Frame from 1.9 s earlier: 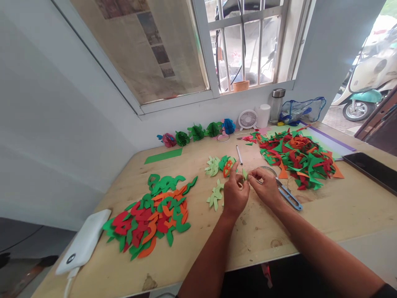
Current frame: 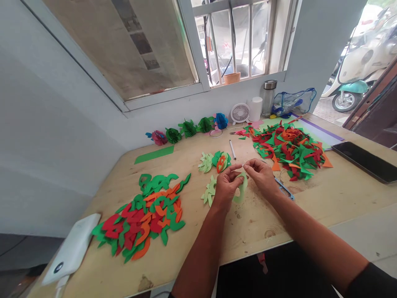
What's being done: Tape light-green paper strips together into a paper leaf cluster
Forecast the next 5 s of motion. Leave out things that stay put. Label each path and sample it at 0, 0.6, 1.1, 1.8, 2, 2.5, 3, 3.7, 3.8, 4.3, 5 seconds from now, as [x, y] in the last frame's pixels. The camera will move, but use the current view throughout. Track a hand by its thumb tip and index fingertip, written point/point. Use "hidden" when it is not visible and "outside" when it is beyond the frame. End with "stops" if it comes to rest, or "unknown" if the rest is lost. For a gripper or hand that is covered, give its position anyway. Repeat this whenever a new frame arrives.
left hand: [246, 177]/[243, 166] [238, 173]/[231, 162] [239, 172]/[234, 164] [240, 172]/[236, 166] [240, 172]/[237, 167] [240, 171]/[238, 168] [239, 170]/[237, 170] stops

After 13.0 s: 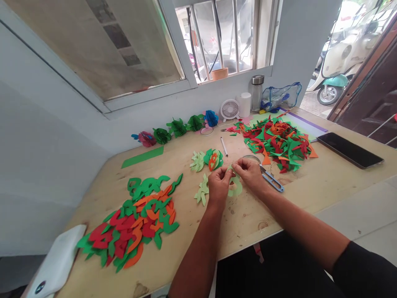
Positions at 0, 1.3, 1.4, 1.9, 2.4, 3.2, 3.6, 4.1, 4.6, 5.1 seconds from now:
light-green curved paper cutout: [235, 184] [235, 182] [235, 182] [235, 181] [235, 181] [235, 182] [235, 182] [232, 175] [233, 173] [235, 171]
right hand: [233, 166]/[235, 171] [264, 165]/[260, 164] [264, 166]/[259, 165] [262, 165]/[261, 166] [262, 164]/[262, 166] [262, 163]/[260, 162] [259, 160]/[259, 161] [237, 175]/[240, 179] [237, 174]/[238, 178] [239, 172]/[241, 175]

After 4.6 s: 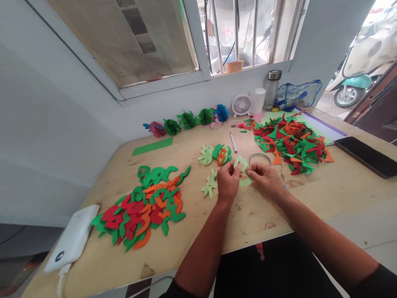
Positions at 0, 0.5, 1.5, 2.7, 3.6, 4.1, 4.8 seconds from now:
left hand: [241, 166]/[243, 165] [246, 169]/[247, 173] [251, 168]/[249, 166] [252, 169]/[243, 165] [249, 168]/[247, 166] stops
right hand: [247, 172]/[248, 176] [250, 169]/[251, 173] [252, 167]/[252, 168] [253, 170]/[250, 170] [252, 171]/[250, 173] [252, 169]/[251, 171] [253, 168]/[251, 169]

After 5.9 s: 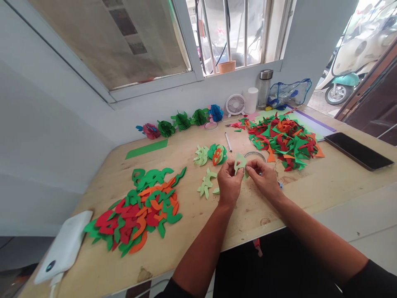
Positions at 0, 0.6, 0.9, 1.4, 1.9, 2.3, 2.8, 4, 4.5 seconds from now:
light-green curved paper cutout: [241, 165] [244, 165] [245, 170] [252, 183] [253, 183] [257, 180] [259, 173] hidden hidden
left hand: [244, 170]/[240, 164] [233, 160]/[243, 161] [246, 166]/[244, 169] [253, 174]/[251, 179] [254, 175]/[252, 179] [261, 177]/[258, 181] [261, 179]/[259, 185] [202, 169]/[199, 167] [211, 178]/[210, 179]
right hand: [247, 167]/[246, 171] [248, 165]/[249, 170] [246, 167]/[248, 171] [249, 164]/[250, 167] [251, 163]/[253, 166] [256, 158]/[259, 163] [260, 157]/[259, 160] [265, 154]/[261, 163] [264, 155]/[259, 164]

